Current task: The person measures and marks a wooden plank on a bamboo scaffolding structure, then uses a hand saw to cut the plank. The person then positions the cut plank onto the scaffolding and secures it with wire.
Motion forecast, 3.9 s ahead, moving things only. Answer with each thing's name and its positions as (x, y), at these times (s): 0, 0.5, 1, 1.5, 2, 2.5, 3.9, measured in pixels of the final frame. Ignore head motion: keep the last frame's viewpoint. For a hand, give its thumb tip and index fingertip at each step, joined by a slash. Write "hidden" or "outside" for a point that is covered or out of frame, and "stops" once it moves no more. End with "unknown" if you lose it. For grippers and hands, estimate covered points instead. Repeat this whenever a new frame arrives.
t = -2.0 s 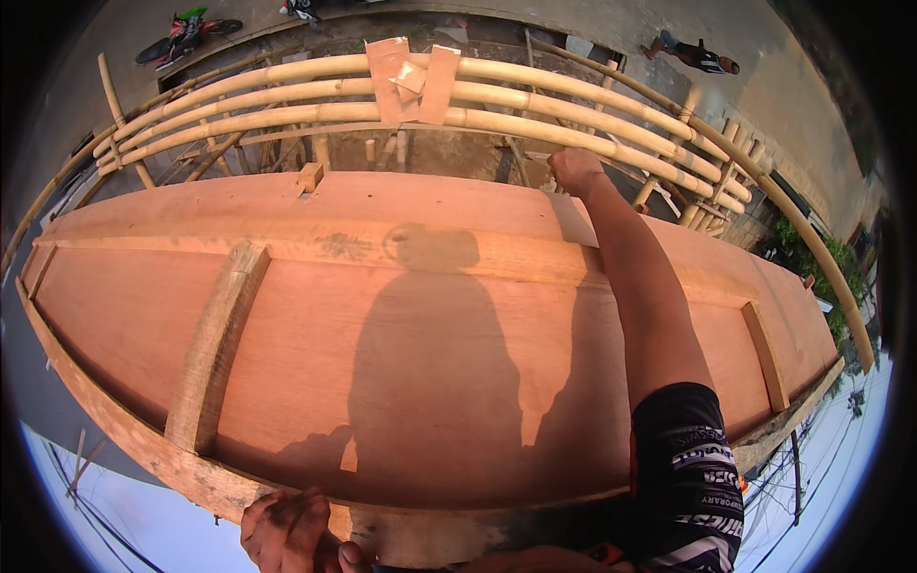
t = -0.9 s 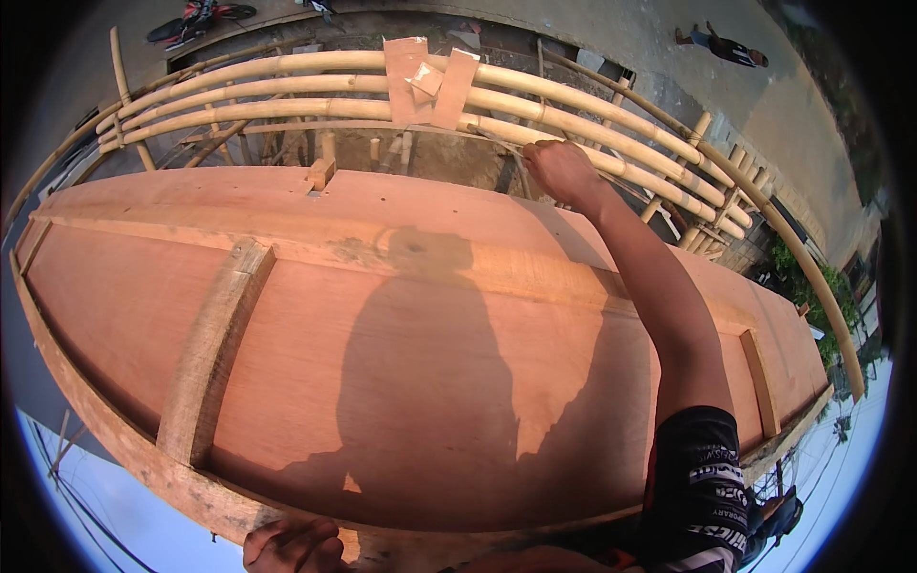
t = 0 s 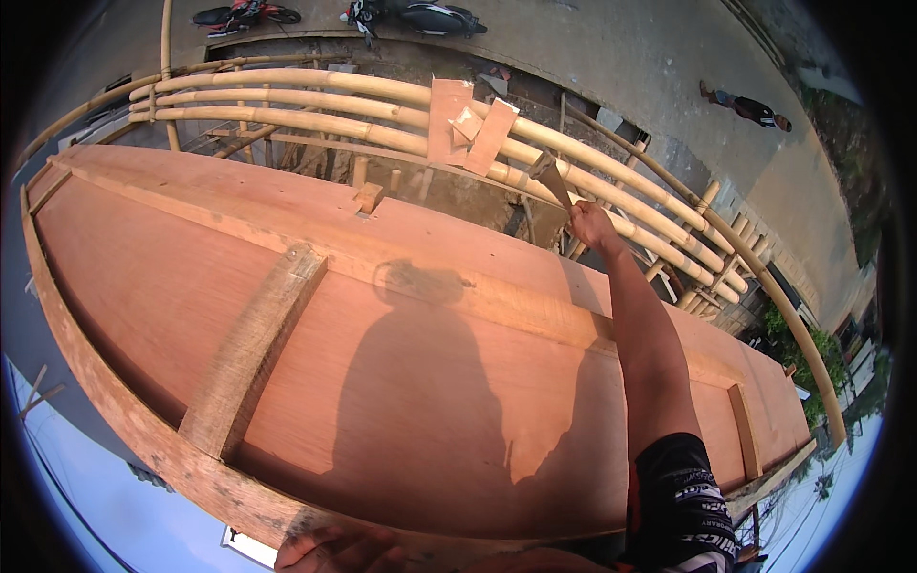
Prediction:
hand saw with wooden handle: (553, 180) (512, 161) (575, 203) (740, 363) hidden outside outside
left hand: (381, 555)/(385, 544) (395, 559)/(400, 544) (424, 541)/(406, 536) (462, 550)/(436, 524) unknown
right hand: (573, 209)/(574, 220) (544, 204)/(550, 209) (611, 220)/(623, 226) (774, 466)/(783, 458) unknown

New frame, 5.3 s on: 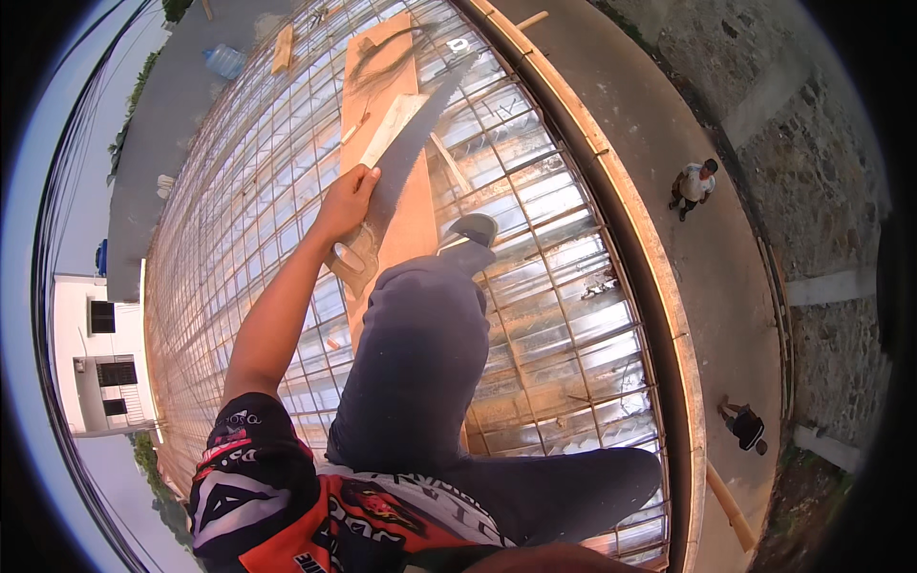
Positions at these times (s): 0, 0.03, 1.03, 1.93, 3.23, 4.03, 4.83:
hand saw with wooden handle: (397, 165) (408, 151) (429, 146) stops
bent bundle of tie wire: (384, 54) (384, 54) (400, 61) (401, 122) (381, 93) stops
single strand of tie wire: hidden hidden hidden hidden (532, 46) hidden (541, 16)
left hand: (372, 177)/(367, 196) (385, 162)/(379, 180) (419, 66)/(414, 58) (401, 159)/(410, 148) (346, 110)/(356, 98) (476, 65)/(503, 75) (511, 44)/(540, 53)
right hand: (600, 491)/(599, 493) (604, 494)/(602, 497) (639, 199)/(641, 204) (439, 129)/(432, 125) (543, 33)/(537, 45) (518, 74)/(542, 71) (555, 5)/outside

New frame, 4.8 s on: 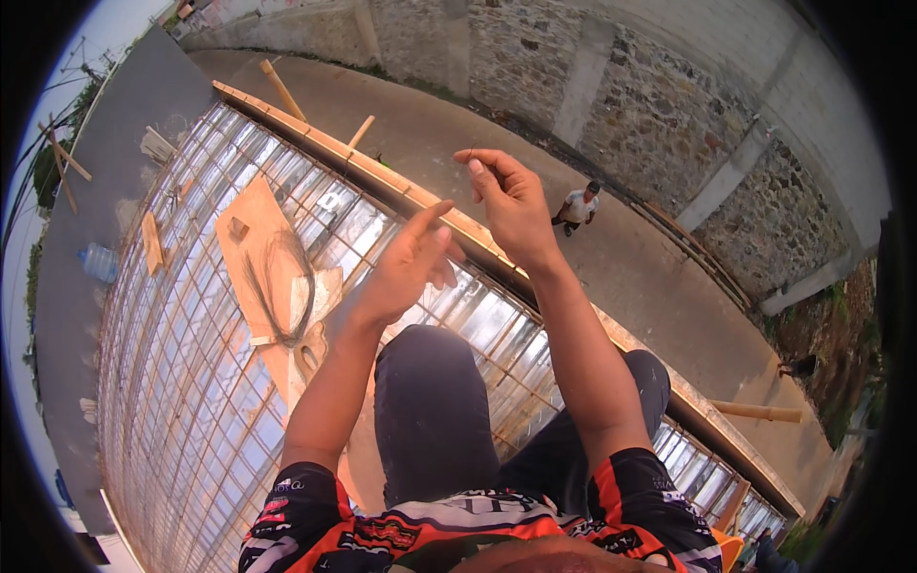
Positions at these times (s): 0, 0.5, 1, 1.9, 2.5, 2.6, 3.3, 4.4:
single strand of tie wire: (458, 179) (543, 195) (585, 257) (566, 267) (565, 276) (572, 283) (592, 301) (550, 297)
left hand: (442, 224)/(461, 215) (533, 183)/(541, 190) (580, 256)/(579, 251) (554, 285)/(550, 277) (556, 285)/(572, 261) (546, 287)/(578, 264) (539, 289)/(597, 297) (546, 298)/(540, 297)
right hand: (473, 164)/(457, 155) (563, 215)/(551, 177) (603, 261)/(594, 233) (602, 279)/(588, 258) (575, 274)/(558, 279) (581, 285)/(563, 287) (574, 306)/(573, 306) (551, 301)/(549, 304)

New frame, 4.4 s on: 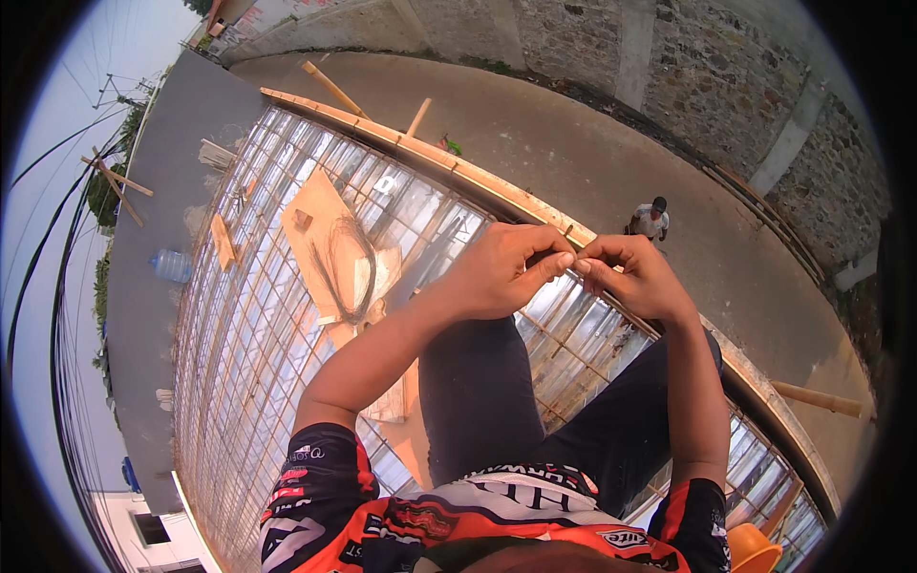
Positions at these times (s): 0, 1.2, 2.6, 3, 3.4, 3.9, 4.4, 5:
hand saw with wooden handle: (408, 279) (408, 279) (408, 279) (403, 298) (399, 297) (363, 266) (377, 243) (415, 212)
single strand of tie wire: (576, 261) (475, 251) (441, 406) (445, 330) (450, 238) hidden hidden hidden
left hand: (566, 261)/(563, 261) (459, 259)/(453, 260) (407, 414)/(410, 411) (366, 333)/(348, 328) (365, 338)/(368, 338) (325, 281)/(339, 277) (352, 261)/(340, 253) (398, 218)/(390, 206)
right hand: (579, 266)/(580, 268) (495, 256)/(496, 255) (663, 284)/(662, 283) (592, 227)/(570, 206) (455, 247)/(454, 239) (433, 264)/(438, 264) (448, 229)/(457, 230) (471, 223)/(470, 230)

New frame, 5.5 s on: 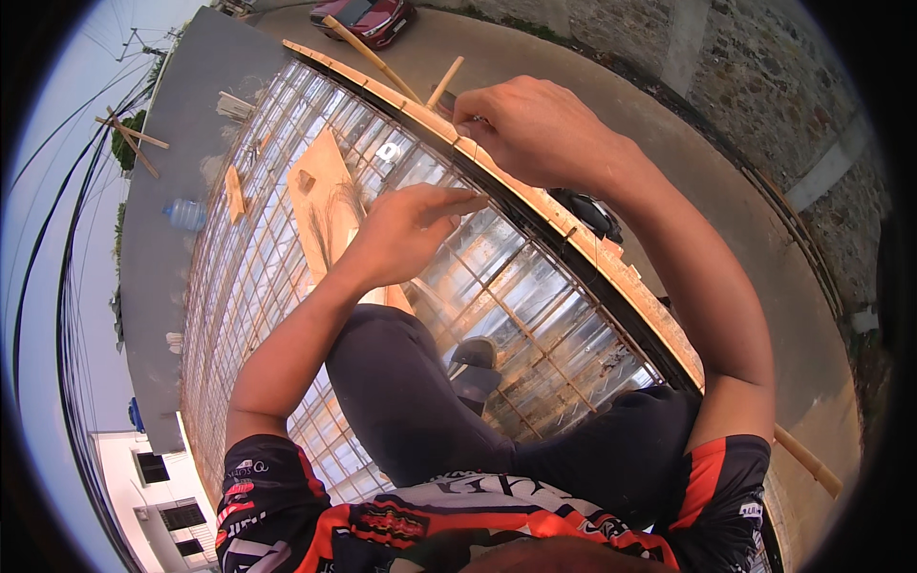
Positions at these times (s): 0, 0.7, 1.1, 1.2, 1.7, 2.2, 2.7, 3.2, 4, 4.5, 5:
hand saw with wooden handle: (453, 218) (460, 222) (443, 234) (443, 230) (457, 231) (451, 270) (447, 254) (464, 161) (645, 231) (696, 264) (711, 287)
single strand of tie wire: hidden (463, 230) (462, 230) (472, 224) (491, 253) (499, 272) (513, 254) (543, 237) (716, 292) (682, 328) (621, 311)
left hand: (452, 220)/(462, 194) (458, 241)/(455, 226) (455, 245)/(442, 215) (458, 241)/(444, 211) (480, 265)/(464, 229) (479, 299)/(466, 257) (501, 266)/(474, 235) (492, 221)/(483, 191) (654, 222)/(644, 208) (598, 360)/(605, 346) (580, 307)/(573, 326)
right hand: (479, 137)/(479, 139) (484, 239)/(471, 231) (461, 218)/(480, 220) (471, 224)/(479, 212) (507, 255)/(511, 266) (515, 300)/(515, 288) (537, 271)/(541, 252) (565, 256)/(550, 280) (755, 184)/(744, 181) (752, 251)/(749, 256) (730, 292)/(730, 288)

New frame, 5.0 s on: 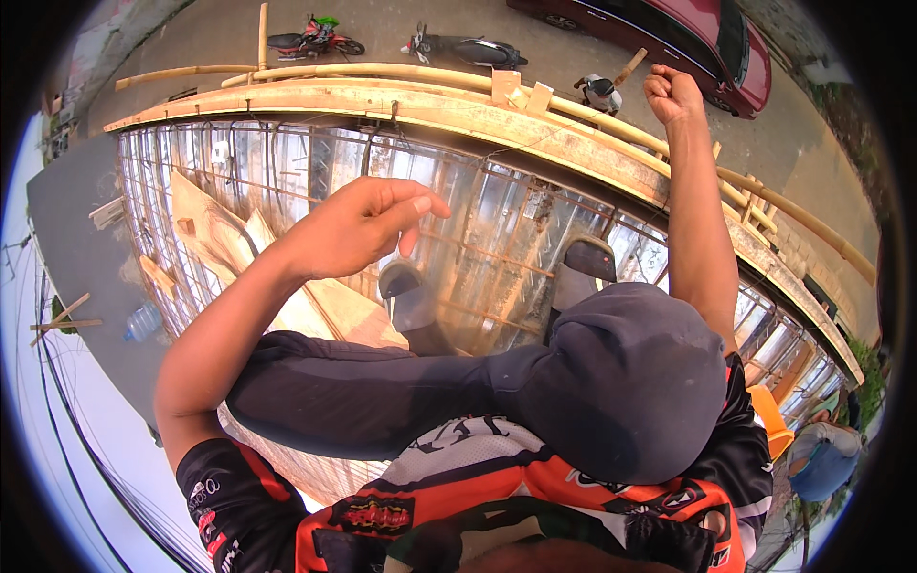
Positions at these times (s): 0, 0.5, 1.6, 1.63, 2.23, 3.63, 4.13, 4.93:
hand saw with wooden handle: (628, 70) (634, 110) (602, 64) (597, 63) hidden hidden hidden hidden
single strand of tie wire: (530, 143) (483, 101) hidden hidden (637, 72) (606, 56) hidden hidden
left hand: (427, 202)/(440, 222) (464, 102)/(452, 126) outside outside (653, 69)/(666, 82) (573, 27)/(554, 23) (356, 81)/(352, 82) (361, 79)/(364, 85)
right hand: (652, 69)/(650, 64) (653, 75)/(647, 79) (737, 147)/(702, 159) (770, 164)/(729, 170) (649, 35)/(632, 36) (639, 78)/(639, 85) (596, 75)/(598, 78) (588, 85)/(590, 89)

